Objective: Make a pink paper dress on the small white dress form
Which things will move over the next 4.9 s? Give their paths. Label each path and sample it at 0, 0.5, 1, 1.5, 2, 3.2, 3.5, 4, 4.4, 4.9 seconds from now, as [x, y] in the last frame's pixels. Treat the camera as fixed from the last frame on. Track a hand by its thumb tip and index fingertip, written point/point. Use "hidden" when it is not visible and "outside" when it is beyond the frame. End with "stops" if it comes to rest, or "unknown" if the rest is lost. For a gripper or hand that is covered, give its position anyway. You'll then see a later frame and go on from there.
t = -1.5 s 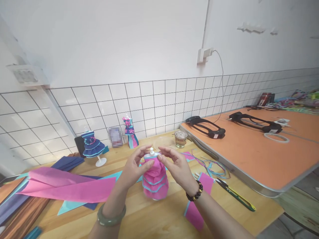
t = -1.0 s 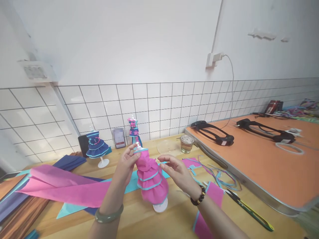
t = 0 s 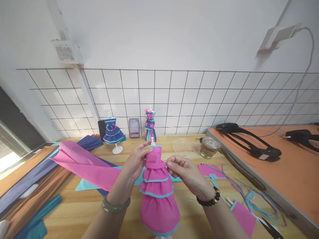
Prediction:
pink tiered paper dress on white dress form: [158, 190] [157, 190] [158, 189] [158, 187] [165, 191] [172, 181] [172, 186] [175, 184] [175, 174] [174, 171]
left hand: [154, 148]/[152, 141] [155, 148]/[153, 142] [154, 148]/[153, 141] [157, 150]/[154, 140] [169, 157]/[163, 143] [170, 166]/[167, 170] [173, 168]/[169, 171] [175, 164]/[172, 163] [171, 158]/[173, 159] [176, 164]/[169, 145]
right hand: [167, 162]/[169, 170] [169, 162]/[169, 166] [168, 161]/[169, 163] [170, 156]/[170, 153] [174, 155]/[168, 153] [191, 152]/[184, 150] [190, 154]/[183, 153] [186, 152]/[180, 151] [187, 147]/[182, 145] [184, 148]/[180, 145]

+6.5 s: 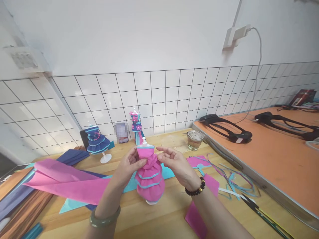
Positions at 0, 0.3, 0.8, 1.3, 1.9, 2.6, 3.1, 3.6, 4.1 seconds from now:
pink tiered paper dress on white dress form: [150, 173] [149, 173] [148, 177] [150, 177] [150, 178] [150, 178] [147, 175] [142, 173] [140, 171]
left hand: [147, 160]/[146, 148] [146, 160]/[147, 149] [146, 161]/[147, 149] [145, 162]/[147, 149] [146, 165]/[147, 149] [146, 164]/[149, 150] [143, 156]/[142, 150] [146, 159]/[144, 144] [142, 155]/[142, 146]
right hand: [157, 156]/[156, 148] [157, 158]/[155, 149] [158, 156]/[157, 148] [159, 154]/[157, 148] [156, 156]/[156, 150] [157, 155]/[156, 151] [156, 156]/[155, 150] [150, 159]/[153, 151] [150, 160]/[150, 154]

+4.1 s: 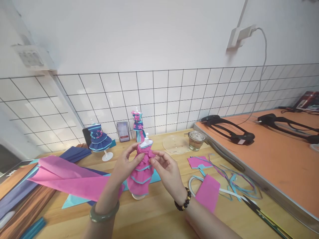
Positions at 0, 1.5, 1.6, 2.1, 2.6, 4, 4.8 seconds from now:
pink tiered paper dress on white dress form: [142, 169] [147, 177] [147, 177] [138, 190] [146, 190] [148, 178] [146, 179]
left hand: [144, 153]/[144, 145] [142, 154]/[146, 145] [142, 153]/[145, 145] [136, 165]/[137, 159] [144, 158]/[152, 156] [151, 157]/[154, 147] [152, 158]/[154, 148]
right hand: [152, 158]/[152, 153] [158, 160]/[151, 156] [158, 161]/[151, 155] [156, 166]/[147, 161] [155, 165]/[153, 168] [157, 162]/[155, 165] [154, 163]/[152, 166]

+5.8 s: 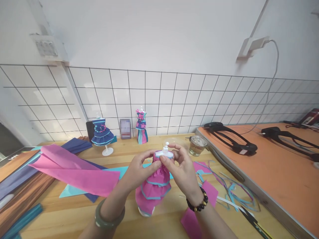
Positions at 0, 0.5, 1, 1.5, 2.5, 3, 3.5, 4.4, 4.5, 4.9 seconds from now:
pink tiered paper dress on white dress form: [155, 181] [149, 180] [150, 174] [151, 176] [155, 178] [153, 177] [152, 176] [150, 174] [150, 174] [148, 172]
left hand: [162, 161]/[166, 153] [149, 146]/[152, 147] [151, 149]/[153, 151] [151, 149]/[152, 149] [157, 161]/[157, 151] [157, 159]/[155, 149] [156, 156]/[154, 148] [151, 154]/[151, 145] [151, 154]/[151, 145] [147, 155]/[148, 148]
right hand: [163, 155]/[168, 147] [159, 162]/[161, 159] [158, 161]/[154, 161] [160, 159]/[157, 160] [161, 157]/[161, 161] [160, 159]/[160, 160] [159, 159]/[157, 158] [161, 161]/[156, 156] [162, 161]/[156, 158] [165, 159]/[157, 158]

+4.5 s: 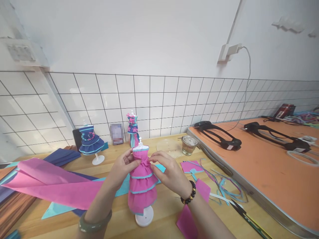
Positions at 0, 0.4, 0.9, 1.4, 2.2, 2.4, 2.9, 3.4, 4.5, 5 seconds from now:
pink tiered paper dress on white dress form: [143, 181] [140, 179] [142, 177] [143, 177] [153, 173] [153, 174] [160, 173] [162, 174] [163, 189] [162, 186]
left hand: [142, 160]/[143, 150] [138, 161]/[139, 153] [137, 169]/[142, 157] [139, 167]/[141, 153] [153, 165]/[148, 146] [158, 166]/[143, 144] [153, 163]/[147, 146] [156, 167]/[152, 150] [161, 185]/[157, 178] [158, 180]/[160, 178]
right hand: [153, 165]/[148, 163] [156, 163]/[149, 163] [150, 170]/[147, 169] [154, 168]/[147, 173] [153, 163]/[160, 146] [155, 163]/[162, 144] [172, 148]/[166, 142] [170, 150]/[164, 145] [170, 154]/[163, 155] [167, 152]/[162, 149]

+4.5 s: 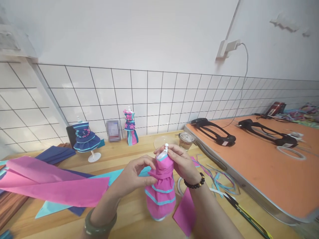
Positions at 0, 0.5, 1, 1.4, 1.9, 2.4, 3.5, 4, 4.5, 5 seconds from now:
pink tiered paper dress on white dress form: [161, 185] [160, 182] [161, 177] [161, 177] [162, 179] [163, 181] [161, 183] [161, 183] stops
left hand: [159, 181]/[155, 174] [156, 176]/[158, 174] [154, 170]/[158, 171] [155, 171]/[158, 176] [157, 175]/[160, 180] [160, 177]/[161, 183] [159, 177]/[159, 186] [158, 177]/[158, 186] [156, 178]/[158, 185] [155, 177]/[157, 183]
right hand: [168, 150]/[161, 152] [165, 148]/[160, 146] [164, 147]/[160, 144] [163, 149]/[159, 145] [166, 151]/[163, 143] [172, 183]/[168, 178] [175, 185]/[170, 190] [175, 182]/[171, 186] [169, 181]/[168, 183] [169, 179]/[168, 179]

